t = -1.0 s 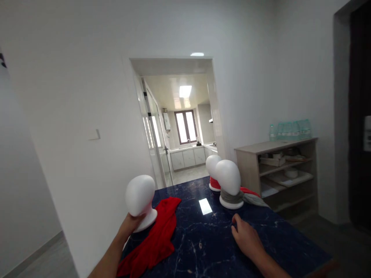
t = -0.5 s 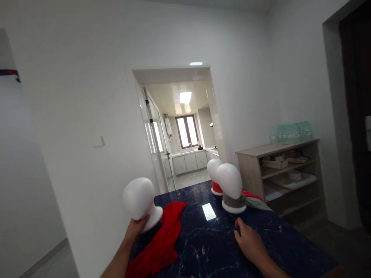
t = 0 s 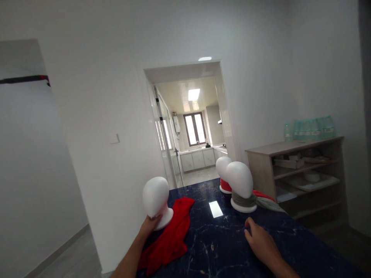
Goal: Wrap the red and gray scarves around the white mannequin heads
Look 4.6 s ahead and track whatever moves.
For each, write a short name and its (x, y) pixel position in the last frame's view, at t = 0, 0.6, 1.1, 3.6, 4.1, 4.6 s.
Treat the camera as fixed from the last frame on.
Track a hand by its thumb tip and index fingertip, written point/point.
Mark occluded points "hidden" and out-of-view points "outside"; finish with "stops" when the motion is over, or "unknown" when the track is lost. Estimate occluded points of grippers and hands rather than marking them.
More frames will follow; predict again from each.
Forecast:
white mannequin head: (241, 185) (237, 184) (238, 185) (236, 226) stops
gray scarf: (250, 202) (246, 200) (249, 201) (239, 272) (239, 267) (241, 267)
left hand: (161, 213)/(156, 209) (201, 240)/(202, 227) (202, 241)/(204, 227) (233, 277)/outside (237, 264)/(240, 269) (235, 242)/(243, 246)
right hand: (246, 230)/(244, 229) (250, 207)/(253, 197) (240, 199)/(243, 193) outside (237, 249)/(239, 251) (248, 256)/(247, 256)

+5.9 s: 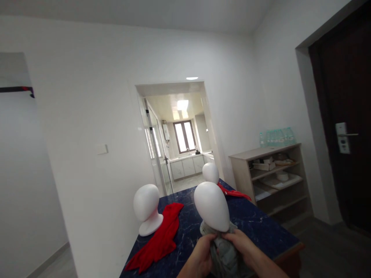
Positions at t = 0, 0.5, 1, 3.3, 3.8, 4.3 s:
white mannequin head: (212, 211) (212, 211) (212, 211) (229, 194) (197, 211) (151, 237)
gray scarf: (222, 249) (218, 241) (243, 235) (185, 227) (187, 230) (187, 230)
left hand: (216, 233)/(222, 234) (199, 230)/(202, 227) (195, 230)/(193, 228) (170, 238)/(162, 234) (185, 244)/(178, 235) (160, 254)/(144, 244)

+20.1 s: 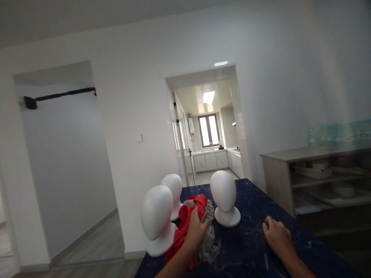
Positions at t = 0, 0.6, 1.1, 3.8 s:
bright red scarf: hidden (194, 215) (190, 224) (228, 234)
right hand: (264, 223)/(265, 228) (264, 224)/(265, 228) (264, 223)/(265, 229) (248, 253)/(250, 253)

